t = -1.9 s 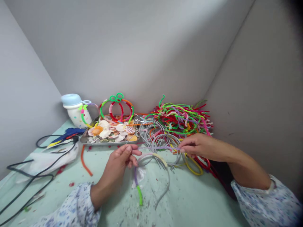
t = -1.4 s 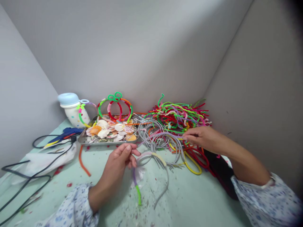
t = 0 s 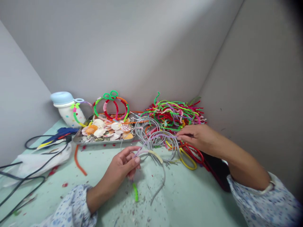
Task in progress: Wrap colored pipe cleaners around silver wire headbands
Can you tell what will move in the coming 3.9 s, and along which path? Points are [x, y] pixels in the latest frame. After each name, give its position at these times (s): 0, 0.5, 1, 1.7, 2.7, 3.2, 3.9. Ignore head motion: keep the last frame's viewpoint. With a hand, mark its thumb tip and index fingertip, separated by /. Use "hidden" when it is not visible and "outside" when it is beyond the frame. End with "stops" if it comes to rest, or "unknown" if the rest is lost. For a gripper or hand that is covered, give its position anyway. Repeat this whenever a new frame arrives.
partly wrapped silver wire headband: [148, 151] [147, 151] [146, 151] [145, 152] [141, 140] [154, 142] [162, 175]
light purple pipe cleaner: [168, 134] [158, 132] [171, 146] [188, 142] [186, 151] [185, 160] [209, 154]
left hand: [140, 156]/[140, 149] [136, 148]/[139, 151] [144, 156]/[146, 166] [165, 189]/[162, 181] [154, 177]/[158, 170] [148, 162]/[151, 161] [155, 161]/[154, 164]
right hand: [179, 137]/[176, 140] [170, 139]/[166, 130] [144, 155]/[143, 152] [165, 152]/[164, 155] [155, 156]/[158, 158] [162, 159]/[162, 157] [162, 159]/[160, 161]

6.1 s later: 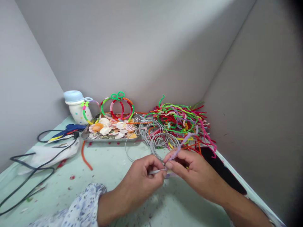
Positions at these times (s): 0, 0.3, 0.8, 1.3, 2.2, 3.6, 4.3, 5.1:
partly wrapped silver wire headband: [166, 173] [167, 174] [162, 171] [162, 159] [160, 163] [165, 146] stops
light purple pipe cleaner: [186, 139] [226, 142] [222, 140] [184, 137] [205, 168] [198, 159] [188, 149] [167, 144]
left hand: [167, 173]/[164, 174] [170, 174]/[166, 174] [167, 174]/[164, 176] [160, 176]/[164, 177] [159, 166]/[162, 172] [156, 165]/[163, 166] [158, 167]/[162, 169] [155, 169]/[157, 171]
right hand: [166, 162]/[164, 165] [168, 165]/[163, 167] [168, 167]/[164, 169] [166, 166]/[169, 174] [165, 166]/[162, 169] [166, 167]/[162, 166] [163, 163]/[162, 164] [158, 162]/[161, 165]

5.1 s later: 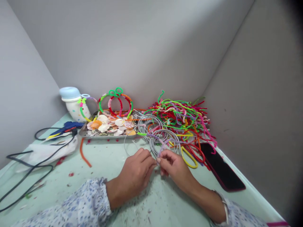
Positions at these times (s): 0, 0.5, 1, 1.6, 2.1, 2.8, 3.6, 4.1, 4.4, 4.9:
partly wrapped silver wire headband: [162, 141] [161, 142] [162, 143] [163, 142] [163, 142] [164, 143] [167, 142] [170, 142] [169, 144] [168, 147]
light purple pipe cleaner: [166, 140] [151, 140] [152, 141] [152, 143] [152, 143] [159, 144] [164, 149] [167, 137] [165, 141] [164, 142]
left hand: [154, 165]/[156, 167] [153, 161]/[155, 163] [152, 162]/[156, 163] [152, 164]/[155, 165] [152, 163]/[155, 164] [152, 163]/[156, 162] [153, 165]/[158, 164] [159, 169]/[162, 163] [157, 163]/[159, 164] [156, 162]/[157, 163]
right hand: [157, 158]/[160, 161] [161, 162]/[157, 159] [162, 164]/[156, 160] [161, 165]/[157, 165] [159, 165]/[157, 163] [160, 163]/[159, 166] [165, 171]/[164, 171] [166, 167]/[164, 168] [163, 166]/[160, 163] [162, 164]/[158, 163]

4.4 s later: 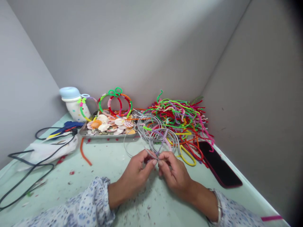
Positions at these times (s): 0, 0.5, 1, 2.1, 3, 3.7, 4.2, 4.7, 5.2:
partly wrapped silver wire headband: [167, 142] [167, 145] [169, 146] [169, 144] [175, 139] [172, 143] [172, 141] [172, 141] [176, 138]
light purple pipe cleaner: [164, 139] [162, 140] [155, 149] [154, 150] [153, 146] [152, 142] [152, 142] [151, 143] [153, 145]
left hand: [156, 160]/[158, 162] [155, 159]/[156, 161] [155, 160]/[153, 164] [154, 162]/[154, 165] [154, 161]/[155, 155] [154, 160]/[152, 164] [154, 155]/[149, 166] [155, 156]/[149, 166] [154, 170]/[157, 166]
right hand: [161, 163]/[159, 161] [161, 161]/[157, 160] [160, 164]/[156, 161] [160, 162]/[158, 164] [163, 155]/[160, 154] [158, 164]/[155, 160] [158, 164]/[154, 161] [157, 165]/[153, 161] [167, 152]/[163, 151]

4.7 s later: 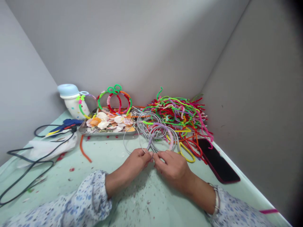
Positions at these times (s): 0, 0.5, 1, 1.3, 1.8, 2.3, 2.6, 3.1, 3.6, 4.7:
partly wrapped silver wire headband: [171, 138] [175, 135] [169, 136] [166, 138] [164, 141] [163, 139] [165, 139] [165, 139] [166, 139] [167, 140]
light purple pipe cleaner: [151, 140] [152, 142] [143, 144] [145, 194] [143, 197] [142, 197] [141, 198] [139, 197] [145, 196] [126, 183]
left hand: [154, 153]/[148, 163] [154, 166]/[156, 163] [148, 156]/[155, 144] [151, 157]/[161, 150] [152, 156]/[157, 157] [152, 157]/[155, 158] [152, 158]/[155, 160] [152, 160]/[154, 162] [153, 159]/[152, 163] [153, 155]/[151, 163]
right hand: [157, 161]/[153, 158] [166, 148]/[162, 148] [163, 154]/[158, 152] [161, 156]/[157, 156] [161, 158]/[155, 156] [160, 158]/[155, 158] [159, 159]/[156, 160] [159, 161]/[156, 162] [159, 162]/[156, 164] [158, 162]/[156, 166]

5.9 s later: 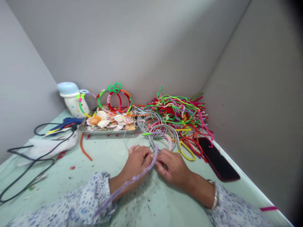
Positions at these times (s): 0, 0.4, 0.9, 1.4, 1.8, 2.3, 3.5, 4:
light purple pipe cleaner: [134, 180] [139, 168] [140, 161] [136, 125] [144, 126] [145, 127] [146, 135] [146, 136]
left hand: [153, 153]/[150, 162] [150, 152]/[150, 155] [153, 156]/[158, 155] [153, 155]/[158, 155] [153, 155]/[157, 155] [153, 155]/[156, 155] [154, 156]/[156, 162] [153, 157]/[157, 160]
right hand: [158, 161]/[157, 164] [160, 157]/[158, 160] stops

